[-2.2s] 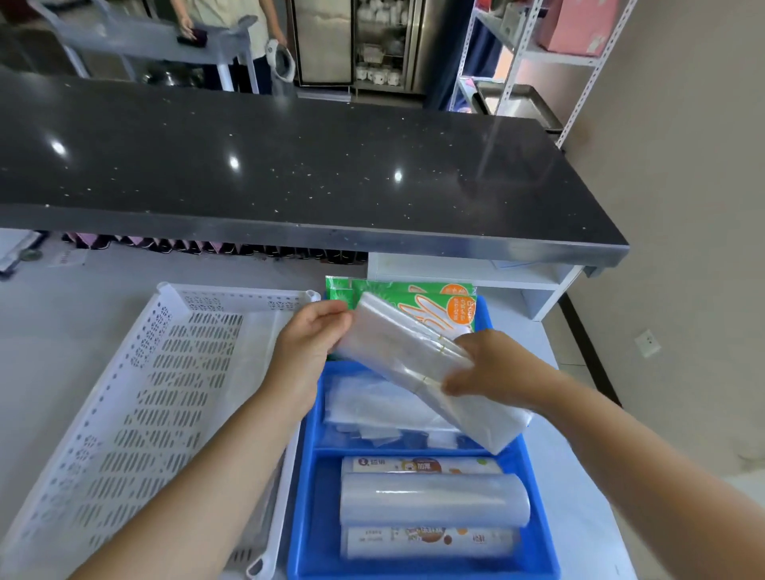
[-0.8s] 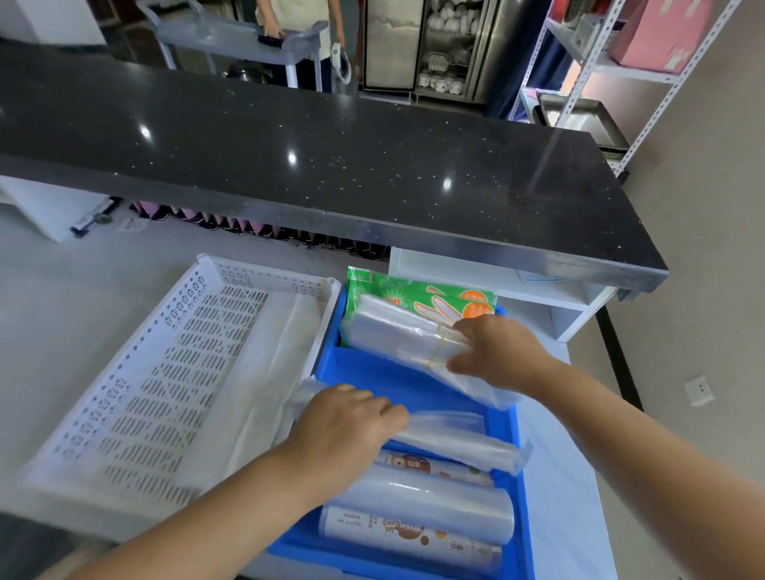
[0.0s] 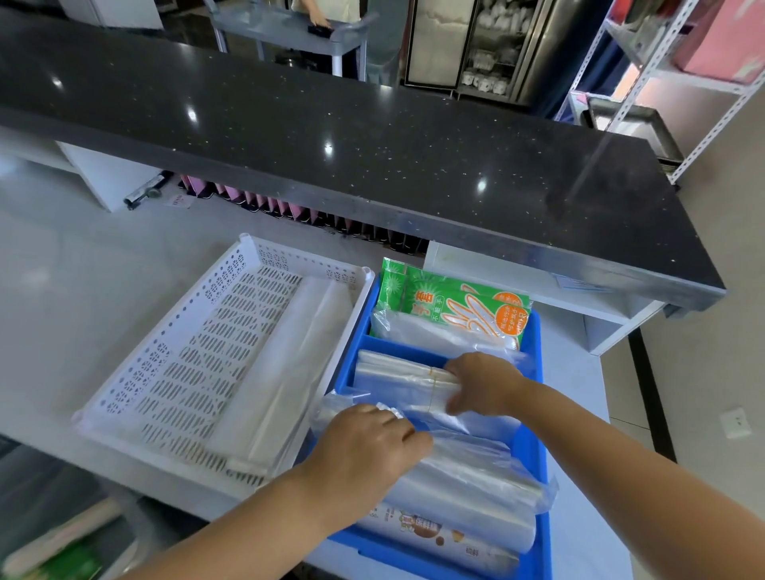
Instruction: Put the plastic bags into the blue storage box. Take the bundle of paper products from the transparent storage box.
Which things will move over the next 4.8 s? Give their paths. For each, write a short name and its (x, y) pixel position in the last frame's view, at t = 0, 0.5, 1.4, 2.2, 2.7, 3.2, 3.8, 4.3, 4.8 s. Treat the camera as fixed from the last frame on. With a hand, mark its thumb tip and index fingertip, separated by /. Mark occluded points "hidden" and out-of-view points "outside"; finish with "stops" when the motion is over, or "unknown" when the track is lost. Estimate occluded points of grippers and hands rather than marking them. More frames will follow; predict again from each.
rubber-banded bundle of clear plastic bags: (430, 390) (434, 384) (440, 374) (437, 381) (437, 381) (433, 378) (436, 359) stops
loose stack of clear plastic bags: (440, 454) (440, 454) (429, 405) (431, 417) (429, 418) (425, 413) (442, 383) stops
left hand: (403, 468)/(416, 466) (394, 469)/(417, 462) (376, 402)/(389, 387) (384, 389)/(393, 378) (386, 384)/(394, 364) (388, 390)/(409, 347) (205, 462)/(216, 431) outside outside
right hand: (443, 407)/(445, 387) (448, 397)/(468, 366) (480, 426)/(466, 415) (479, 417)/(474, 396) (480, 425)/(488, 393) (468, 406)/(470, 365) (319, 423)/(313, 415) outside outside

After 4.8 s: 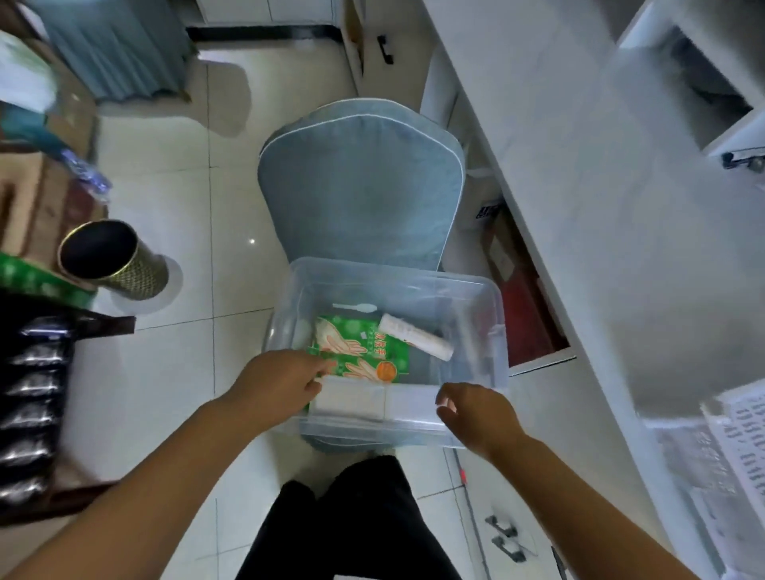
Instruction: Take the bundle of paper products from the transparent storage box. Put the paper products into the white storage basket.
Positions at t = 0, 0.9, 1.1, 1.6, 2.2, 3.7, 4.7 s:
rubber-banded white paper bundle: (380, 401) (353, 386) (352, 383) (349, 325) (277, 340) (670, 380) outside
rubber-banded white paper bundle: hidden hidden hidden (342, 370) (359, 397) outside outside
left hand: (321, 374)/(329, 368) (327, 372)/(330, 362) (320, 373)/(322, 366) (344, 320)/(344, 316) (268, 331)/(268, 330) (635, 362)/(630, 324) outside
right hand: (438, 400)/(435, 398) (380, 398)/(381, 385) (378, 393)/(378, 383) (354, 331)/(352, 329) (371, 392)/(372, 375) outside outside

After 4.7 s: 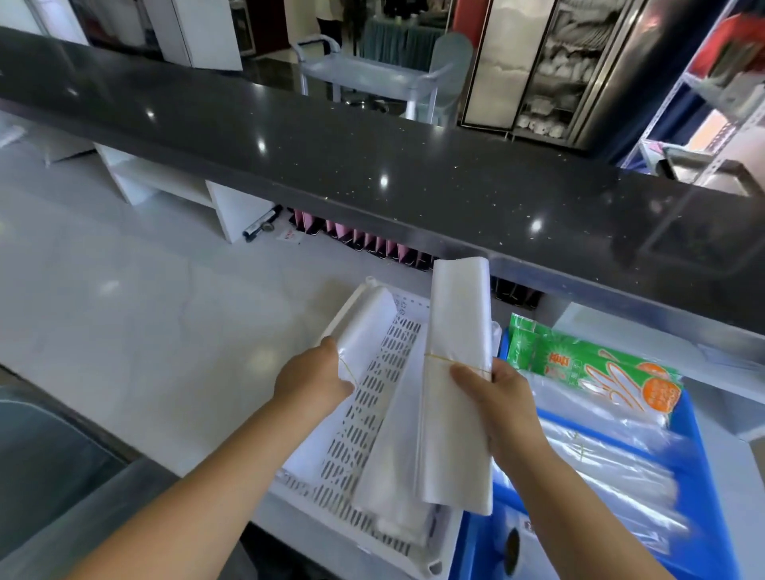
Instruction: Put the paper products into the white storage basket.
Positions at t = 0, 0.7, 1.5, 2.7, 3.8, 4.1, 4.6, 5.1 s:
rubber-banded white paper bundle: (344, 373) (355, 387) (337, 374) stops
rubber-banded white paper bundle: (457, 377) (429, 376) (365, 383) (365, 386) (380, 397) (378, 394) stops
left hand: (343, 375)/(327, 354) (337, 378)/(341, 340) (345, 399)/(359, 380) (401, 426)/(394, 399) (370, 399)/(377, 367) (361, 388)/(365, 364) (377, 430)/(379, 365) (389, 478)/(408, 407)
right hand: (453, 371)/(460, 372) (423, 366)/(429, 365) (389, 387)/(374, 377) (451, 399)/(439, 386) (417, 417)/(412, 392) (399, 426)/(400, 384) (392, 367)/(409, 335) (410, 346)/(425, 324)

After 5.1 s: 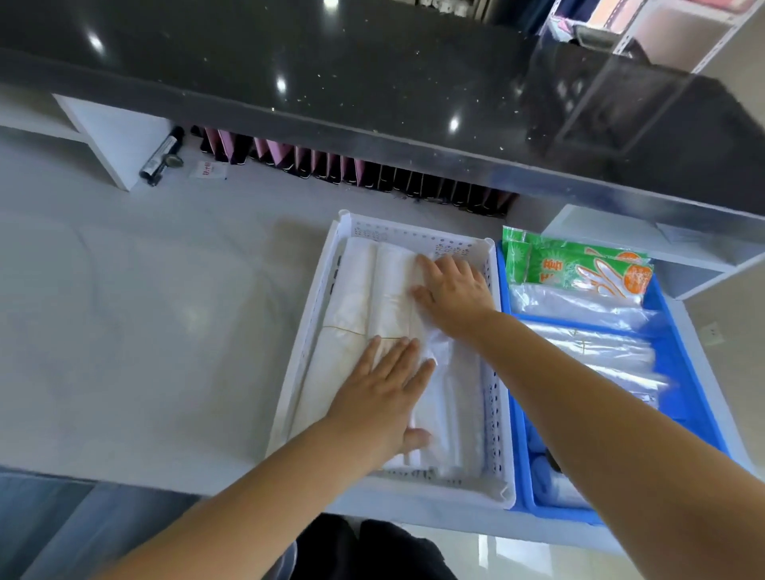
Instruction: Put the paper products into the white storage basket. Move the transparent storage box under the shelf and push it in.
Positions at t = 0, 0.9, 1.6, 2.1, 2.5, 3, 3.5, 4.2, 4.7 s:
transparent storage box: (108, 532) (108, 532) (108, 532) outside outside outside outside outside outside
left hand: (435, 426)/(435, 351) outside outside outside outside outside outside outside outside
right hand: (414, 284)/(422, 256) outside outside outside outside outside outside unknown

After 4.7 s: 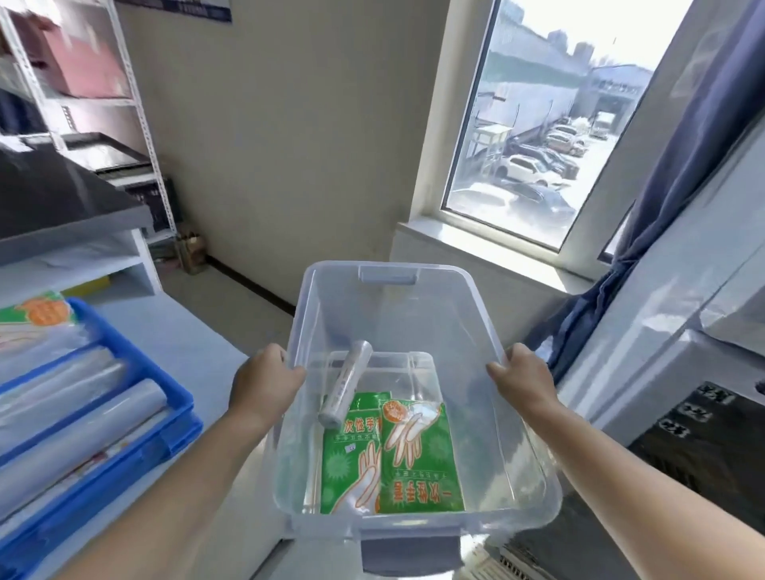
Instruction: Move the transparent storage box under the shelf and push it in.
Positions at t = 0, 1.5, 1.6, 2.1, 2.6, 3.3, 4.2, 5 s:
transparent storage box: (404, 407) (254, 246) (243, 241) (183, 217) (104, 207) outside outside outside
left hand: (295, 367)/(281, 373) (199, 216)/(199, 215) (189, 212)/(188, 207) (134, 188)/(135, 188) (43, 182)/(47, 182) outside outside outside
right hand: (492, 364)/(506, 371) (284, 192)/(288, 192) (273, 188)/(276, 186) (203, 168)/(206, 166) (119, 155)/(120, 151) outside outside outside

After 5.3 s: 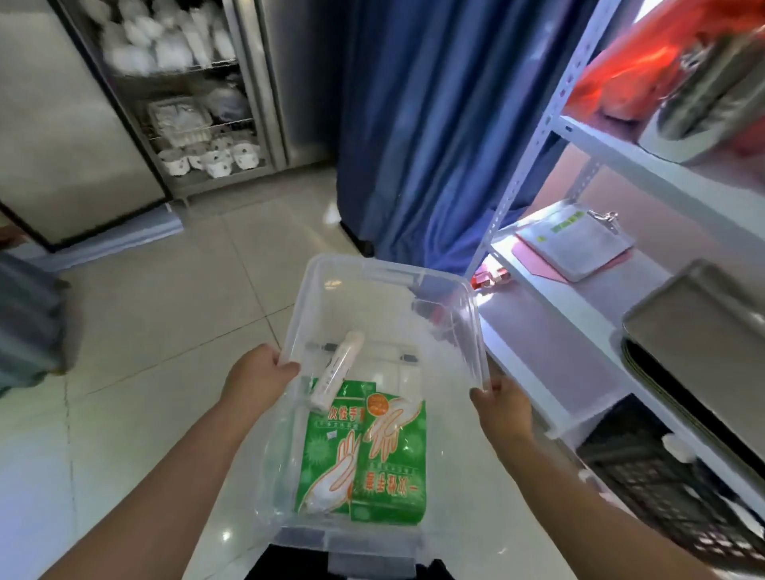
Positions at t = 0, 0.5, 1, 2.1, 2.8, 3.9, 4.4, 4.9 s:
transparent storage box: (377, 413) (445, 375) (485, 355) (505, 331) (507, 335) (495, 317) (503, 326) (528, 317)
transparent box lid: (544, 353) (544, 353) (544, 353) (544, 353) (573, 394) (509, 349) (505, 349) (525, 334)
left hand: (295, 364)/(279, 373) (399, 313)/(390, 311) (450, 302)/(446, 303) (453, 306)/(451, 310) (455, 305)/(458, 307) (450, 299)/(455, 302) (452, 304)/(454, 307) (493, 292)/(493, 288)
right hand: (476, 396)/(483, 400) (522, 425)/(525, 425) (542, 392)/(546, 393) (560, 364)/(564, 371) (587, 379)/(579, 381) (449, 305)/(458, 303) (520, 385)/(520, 393) (555, 354)/(564, 359)

